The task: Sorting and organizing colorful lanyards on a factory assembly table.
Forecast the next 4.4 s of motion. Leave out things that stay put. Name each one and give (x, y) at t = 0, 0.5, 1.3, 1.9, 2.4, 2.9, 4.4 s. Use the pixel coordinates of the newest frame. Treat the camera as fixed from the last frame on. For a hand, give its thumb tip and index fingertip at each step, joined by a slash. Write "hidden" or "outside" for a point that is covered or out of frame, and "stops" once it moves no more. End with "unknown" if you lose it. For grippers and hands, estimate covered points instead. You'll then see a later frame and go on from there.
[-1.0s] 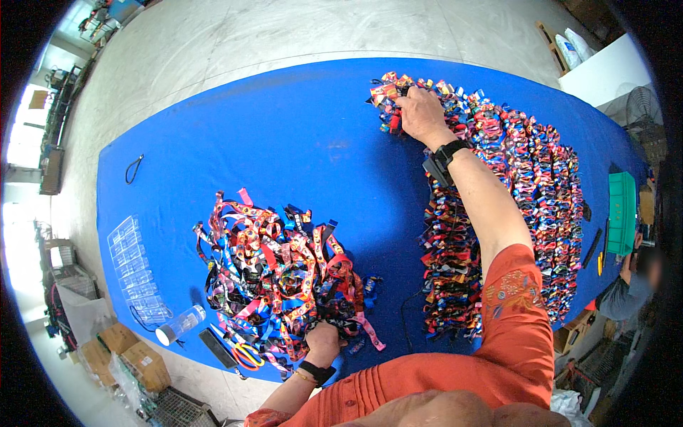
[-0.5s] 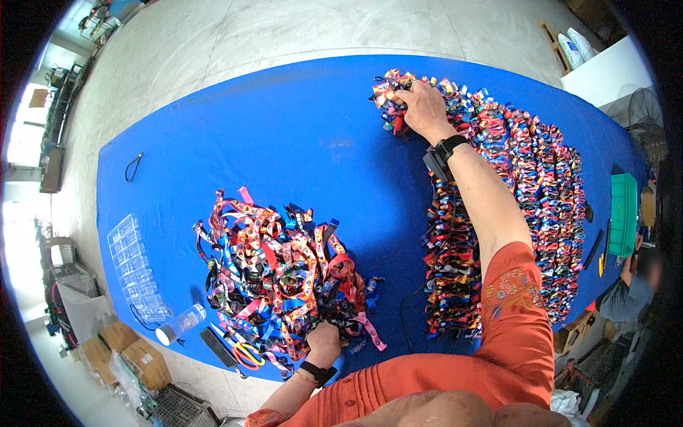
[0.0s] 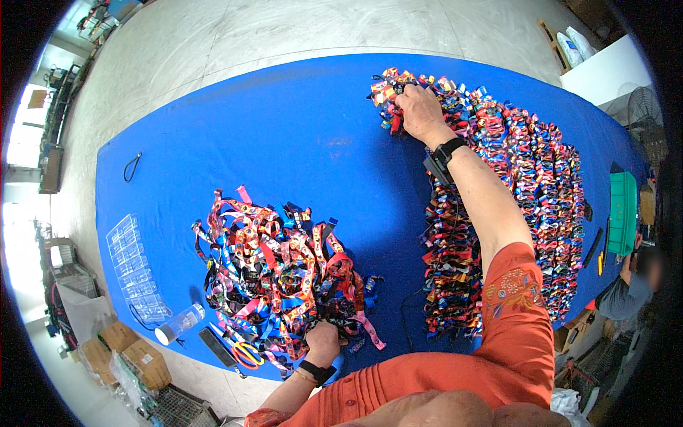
left hand: (345, 344)/(329, 332) (345, 344)/(329, 331) (344, 344)/(329, 332) (344, 342)/(328, 327) (344, 342)/(328, 328) (344, 335)/(328, 319) (329, 358)/(324, 347)
right hand: (406, 106)/(400, 104) (408, 110)/(405, 107) (409, 106)/(410, 98) (418, 135)/(413, 131) (401, 132)/(398, 131) (423, 193)/(424, 191) (461, 367)/(471, 366)

